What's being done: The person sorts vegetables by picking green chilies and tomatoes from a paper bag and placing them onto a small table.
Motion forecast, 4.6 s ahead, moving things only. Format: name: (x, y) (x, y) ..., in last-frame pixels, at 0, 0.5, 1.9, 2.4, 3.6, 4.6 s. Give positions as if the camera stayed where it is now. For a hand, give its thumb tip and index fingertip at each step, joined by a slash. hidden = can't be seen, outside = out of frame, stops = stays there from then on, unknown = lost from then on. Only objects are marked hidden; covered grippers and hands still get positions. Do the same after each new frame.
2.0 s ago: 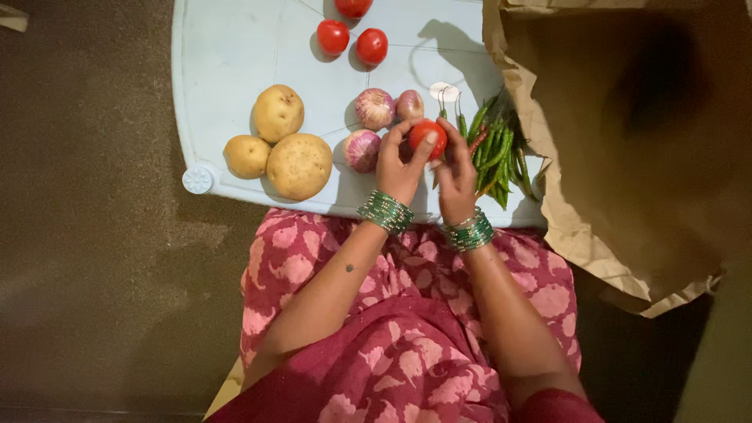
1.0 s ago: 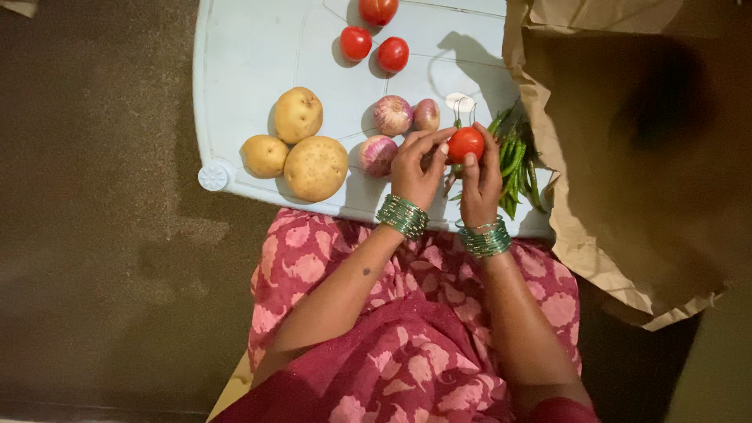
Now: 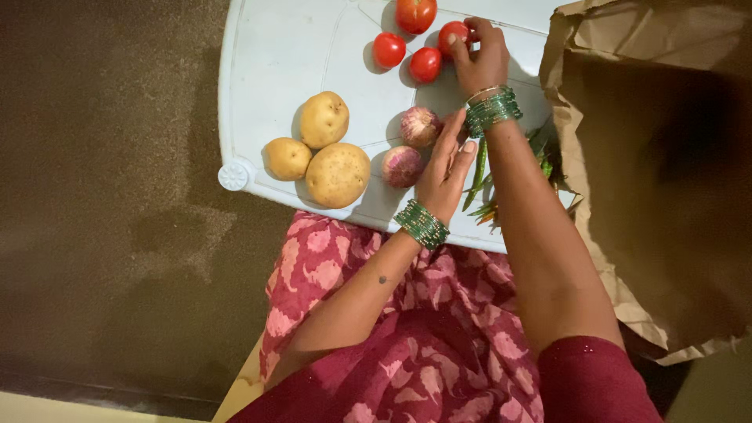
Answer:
red tomato: (455, 39) (448, 31) (446, 54) stops
left hand: (473, 142)/(462, 106) (463, 141)/(455, 107) (642, 159)/(616, 151) (623, 162)/(605, 182) (475, 170)/(494, 165) (487, 177)/(498, 177)
right hand: (455, 35)/(468, 19) (451, 44)/(466, 11) (624, 160)/(643, 156) (699, 172)/(726, 175) (499, 198)/(504, 187) (491, 188)/(485, 171)

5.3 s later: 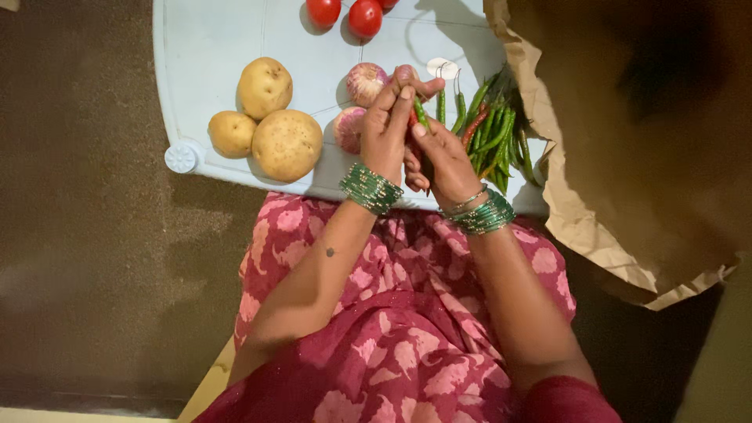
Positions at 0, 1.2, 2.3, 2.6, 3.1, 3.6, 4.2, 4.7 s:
small bunch of red and green chilies: (419, 121) (440, 125) (416, 119) (424, 112) (404, 124) (449, 146) (449, 145) (450, 132)
left hand: (404, 87)/(423, 74) (429, 98)/(449, 105) (394, 80)/(414, 76) (423, 99)/(440, 94) (395, 91)/(416, 93) (445, 125)/(459, 148) (442, 123)/(457, 126) (452, 135)/(457, 131)
right hand: (423, 123)/(410, 138) (428, 128)/(420, 118) (415, 142)/(410, 150) (420, 138)/(433, 106) (438, 154)/(429, 148) (459, 108)/(438, 123) (457, 108)/(437, 125) (458, 112)/(445, 122)

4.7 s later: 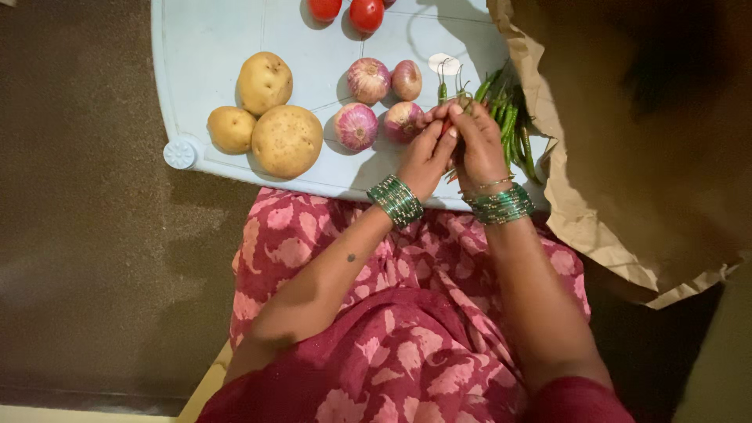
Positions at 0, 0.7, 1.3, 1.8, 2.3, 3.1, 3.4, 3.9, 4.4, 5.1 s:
small bunch of red and green chilies: (451, 128) (469, 115) (494, 102) (446, 112) (415, 116) (439, 120) (463, 126) (486, 106) (484, 106) (466, 114)
left hand: (454, 131)/(458, 127) (466, 135)/(469, 144) (466, 140)/(472, 154) (433, 110)/(458, 105) (404, 90)/(423, 99) (425, 107)/(446, 113) (457, 136)/(468, 140) (466, 146)/(470, 159) (456, 133)/(459, 115) (455, 124)/(455, 103)
right hand: (460, 107)/(447, 117) (483, 96)/(462, 109) (503, 87)/(482, 98) (445, 115)/(449, 146) (416, 139)/(418, 157) (460, 108)/(441, 110) (471, 100)/(455, 113) (497, 89)/(478, 105) (478, 110)/(474, 123) (462, 127)/(474, 114)

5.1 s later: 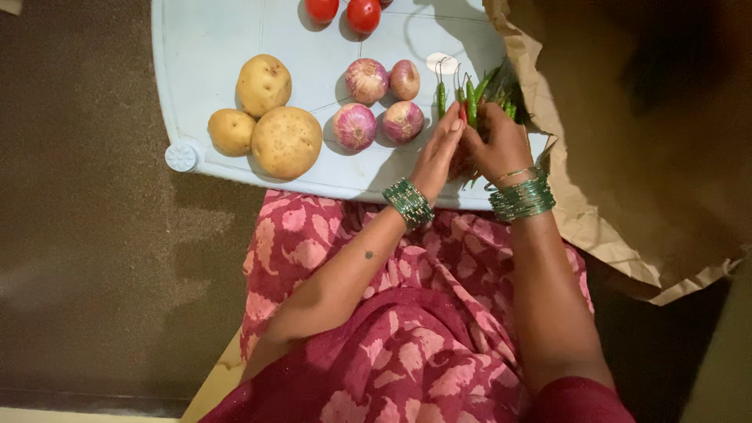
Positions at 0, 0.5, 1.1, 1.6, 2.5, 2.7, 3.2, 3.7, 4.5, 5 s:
small bunch of green chilies: hidden hidden hidden hidden hidden hidden hidden hidden (456, 129) (438, 141)
left hand: (455, 122)/(456, 101) (459, 123)/(460, 101) (455, 122)/(459, 100) (457, 123)/(462, 100) (542, 139)/(552, 121) (578, 101)/(583, 88) (581, 38)/(571, 42) (582, 56)/(560, 55) (441, 110)/(449, 95) (429, 129)/(442, 120)
right hand: (463, 125)/(475, 111) (466, 126)/(478, 108) (466, 133)/(472, 115) (513, 106)/(510, 99) (601, 68)/(615, 51) (598, 65)/(616, 47) (590, 69)/(616, 51) (585, 66)/(619, 47) (471, 152)/(470, 147) (443, 142)/(440, 138)

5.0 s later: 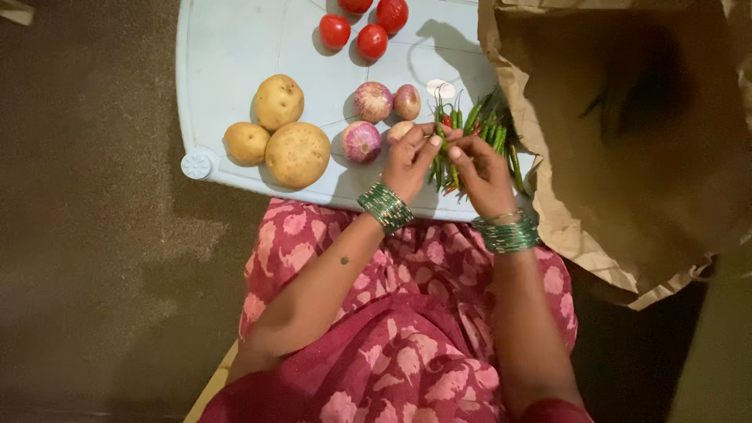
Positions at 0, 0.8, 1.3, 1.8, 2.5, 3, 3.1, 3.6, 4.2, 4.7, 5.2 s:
small bunch of green chilies: (445, 149) (443, 145) (444, 154) (442, 155) (441, 153) (439, 144) (435, 142) (436, 139) (429, 128) (442, 130) (467, 141)
left hand: (438, 138)/(449, 131) (436, 128)/(453, 125) (441, 134)/(454, 127) (438, 126)/(452, 131) (439, 124)/(452, 129) (429, 122)/(443, 126) (429, 120)/(443, 123) (427, 116)/(445, 107) (432, 119)/(450, 121) (441, 132)/(449, 139) (461, 157)/(471, 141)
right hand: (451, 151)/(447, 147) (451, 140)/(439, 138) (452, 137)/(438, 147) (446, 144)/(445, 164) (444, 144)/(436, 163) (438, 152)/(436, 172) (437, 156)/(433, 177) (435, 158)/(434, 181) (424, 166)/(427, 189) (462, 135)/(446, 127) (480, 124)/(456, 138)

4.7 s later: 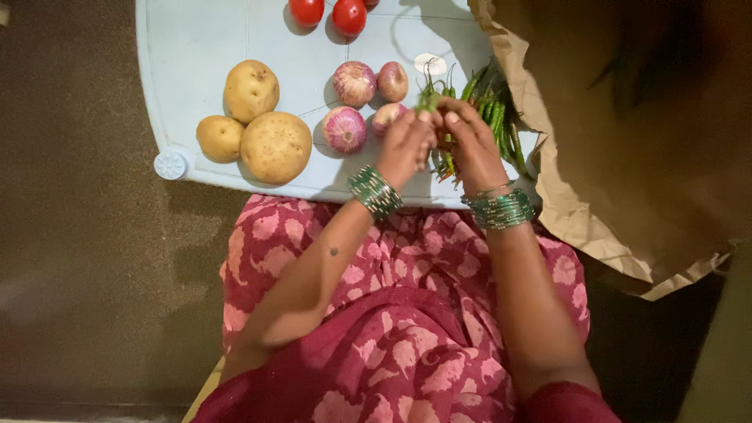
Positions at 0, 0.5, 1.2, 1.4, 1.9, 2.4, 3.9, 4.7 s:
small bunch of green chilies: (427, 112) (454, 122) (465, 128) (453, 121) (461, 123) (459, 127) (447, 130) (450, 119)
left hand: (426, 114)/(437, 120) (450, 140)/(461, 121) (456, 145)/(461, 156) (449, 136)/(452, 157) (448, 135)/(459, 150) (450, 132)/(455, 151) (443, 138)/(455, 130) (440, 135)/(446, 121)
right hand: (446, 116)/(430, 108) (466, 103)/(441, 120) (481, 99)/(462, 109) (466, 104)/(446, 96) (478, 101)/(459, 105) (473, 100)/(454, 114) (449, 113)/(435, 126) (452, 112)/(435, 124)

